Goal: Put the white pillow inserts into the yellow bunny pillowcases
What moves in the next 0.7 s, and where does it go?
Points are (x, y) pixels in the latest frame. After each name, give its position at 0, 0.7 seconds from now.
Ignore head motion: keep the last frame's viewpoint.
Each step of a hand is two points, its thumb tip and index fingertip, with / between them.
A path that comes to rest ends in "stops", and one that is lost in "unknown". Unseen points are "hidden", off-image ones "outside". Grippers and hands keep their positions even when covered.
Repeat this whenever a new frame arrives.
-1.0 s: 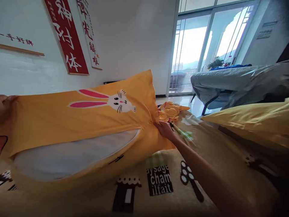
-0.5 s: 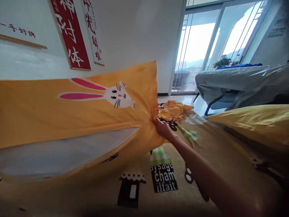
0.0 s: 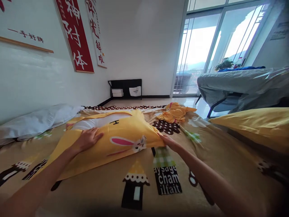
yellow bunny pillowcase: (111, 140) (106, 145)
left hand: (100, 132)/(100, 130) (112, 138)/(106, 144)
right hand: (156, 132)/(155, 139) (157, 131)/(154, 124)

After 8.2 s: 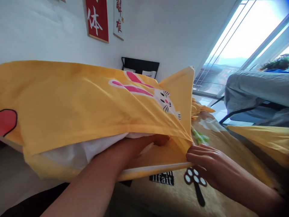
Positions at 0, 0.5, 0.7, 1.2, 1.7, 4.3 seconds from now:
yellow bunny pillowcase: (102, 115) (105, 113) (104, 113) (107, 118) (118, 120) (112, 129)
white pillow insert: hidden hidden hidden (105, 112) (88, 97) (116, 104)
right hand: (191, 159)/(194, 172) (189, 160)/(193, 175) (186, 168)/(192, 174) (178, 123)/(178, 125) (172, 124)/(170, 130) (162, 127)/(161, 132)

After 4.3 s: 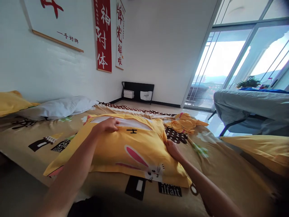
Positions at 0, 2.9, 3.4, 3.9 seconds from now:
yellow bunny pillowcase: (122, 145) (111, 133) (139, 128) (137, 130)
white pillow insert: (124, 123) hidden (156, 149) (159, 156)
right hand: (164, 141)/(164, 146) (184, 144)/(180, 132) (196, 115)/(199, 124) (191, 130)/(187, 130)

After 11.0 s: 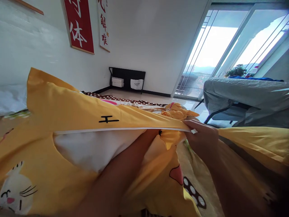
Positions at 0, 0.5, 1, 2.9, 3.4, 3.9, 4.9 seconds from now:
yellow bunny pillowcase: (99, 124) (102, 125) (98, 126) (109, 144) (115, 148) (105, 159) (98, 153)
white pillow insert: hidden hidden hidden (72, 160) (82, 162) (98, 133) (92, 135)
right hand: (185, 127)/(178, 126) (182, 129)/(175, 129) (176, 130)/(173, 134) (188, 104)/(188, 107) (189, 113)/(191, 115) unknown

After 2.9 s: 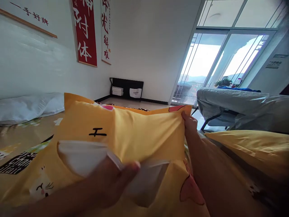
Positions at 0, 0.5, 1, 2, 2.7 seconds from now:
yellow bunny pillowcase: (120, 145) (123, 149) (118, 156) (110, 153) (105, 142)
white pillow insert: (93, 157) (98, 161) (111, 136) (105, 138) (117, 149)
left hand: (138, 159)/(141, 155) (156, 178)/(165, 169) (145, 136)/(132, 146) (139, 135)/(137, 148) (165, 183)/(164, 182)
right hand: (181, 112)/(181, 114) (183, 119)/(184, 121) unknown

